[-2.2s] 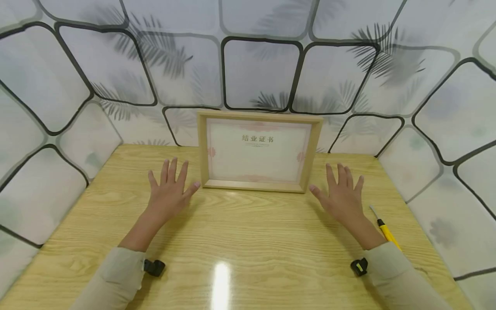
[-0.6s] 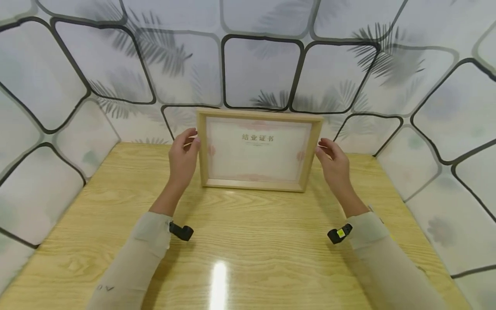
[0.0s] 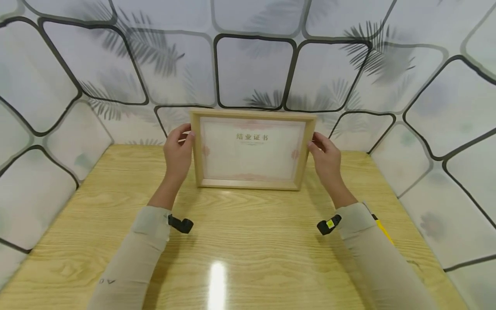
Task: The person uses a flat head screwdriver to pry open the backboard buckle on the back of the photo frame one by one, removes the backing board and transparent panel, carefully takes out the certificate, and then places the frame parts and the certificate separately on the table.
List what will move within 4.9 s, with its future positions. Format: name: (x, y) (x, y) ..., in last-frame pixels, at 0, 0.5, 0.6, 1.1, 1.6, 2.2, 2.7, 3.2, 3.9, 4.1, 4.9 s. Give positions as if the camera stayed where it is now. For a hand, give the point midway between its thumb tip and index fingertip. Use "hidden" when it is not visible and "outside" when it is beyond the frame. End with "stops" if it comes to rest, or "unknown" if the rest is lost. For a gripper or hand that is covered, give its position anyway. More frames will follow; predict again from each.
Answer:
wooden photo frame: (251, 151) (251, 152) (252, 152) (251, 156) (252, 161) (251, 166) (250, 173) (253, 182) (256, 187) (255, 190) (255, 194)
left hand: (193, 128) (192, 129) (192, 129) (188, 136) (183, 140) (180, 141) (176, 160) (177, 182) (189, 205) (190, 211) (195, 221)
right hand: (310, 137) (310, 139) (310, 140) (314, 147) (320, 152) (325, 152) (328, 167) (330, 185) (319, 204) (316, 209) (311, 222)

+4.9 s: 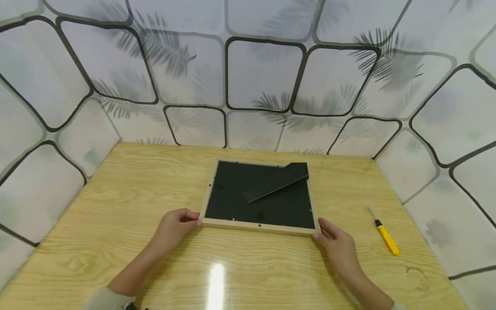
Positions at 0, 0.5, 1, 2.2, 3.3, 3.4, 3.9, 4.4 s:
wooden photo frame: (260, 195) (260, 195) (261, 196) (269, 202) (266, 203) (265, 203) (266, 207) (262, 210)
left hand: (201, 221) (203, 213) (205, 202) (211, 183) (204, 193) (204, 192) (206, 180) (209, 173)
right hand: (317, 224) (317, 218) (314, 200) (317, 221) (323, 186) (323, 187) (323, 205) (319, 219)

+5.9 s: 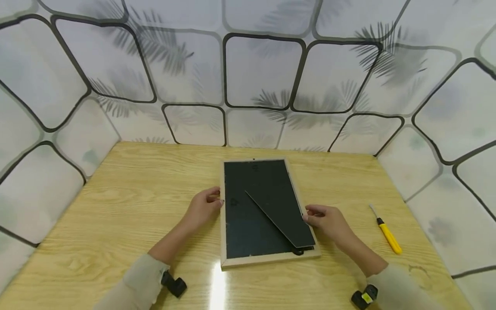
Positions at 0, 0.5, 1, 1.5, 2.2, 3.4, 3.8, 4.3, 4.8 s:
yellow-handled flat head screwdriver: (384, 228) (384, 228) (384, 228) (384, 228) (384, 228) (384, 228) (385, 228) (382, 226) (365, 215)
right hand: (304, 212) (306, 215) (306, 208) (304, 209) (329, 205) (385, 231) (387, 234) (386, 232) (368, 222)

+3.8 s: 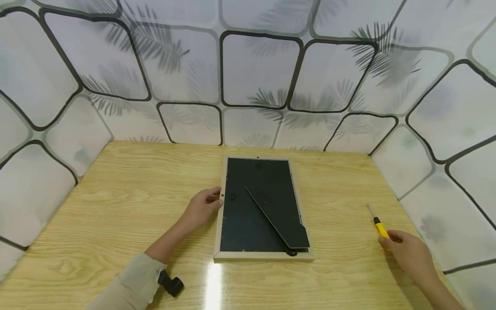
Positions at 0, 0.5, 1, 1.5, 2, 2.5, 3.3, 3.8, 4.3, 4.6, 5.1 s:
yellow-handled flat head screwdriver: (380, 226) (377, 224) (361, 213) (321, 204) (279, 212) (260, 222) (252, 225) (250, 225) (249, 224) (248, 221) (242, 214)
left hand: (221, 194) (222, 193) (221, 195) (221, 202) (222, 205) (222, 207) (221, 213) stops
right hand: (381, 232) (381, 230) (364, 221) (328, 210) (288, 218) (269, 226) (260, 227) (256, 226) (255, 225) (255, 222) (247, 215)

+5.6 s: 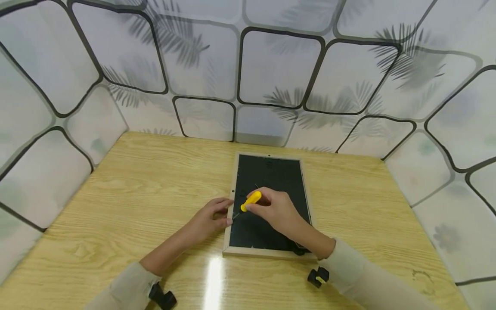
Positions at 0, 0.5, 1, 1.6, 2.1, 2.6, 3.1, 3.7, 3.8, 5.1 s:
yellow-handled flat head screwdriver: (246, 206) (238, 202) (237, 201) (260, 203) (276, 197) (278, 185) (275, 178) (265, 170) (265, 170) (260, 174)
right hand: (247, 204) (236, 201) (236, 201) (264, 200) (282, 195) (284, 185) (280, 176) (271, 168) (270, 168) (265, 175)

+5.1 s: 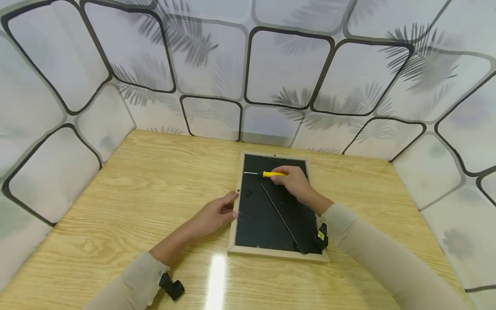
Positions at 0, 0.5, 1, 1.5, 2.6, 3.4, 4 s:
yellow-handled flat head screwdriver: (266, 174) (264, 170) (257, 162) (251, 159) (276, 167) (292, 179) (294, 180)
right hand: (271, 175) (268, 169) (259, 160) (251, 158) (279, 163) (296, 179) (298, 179)

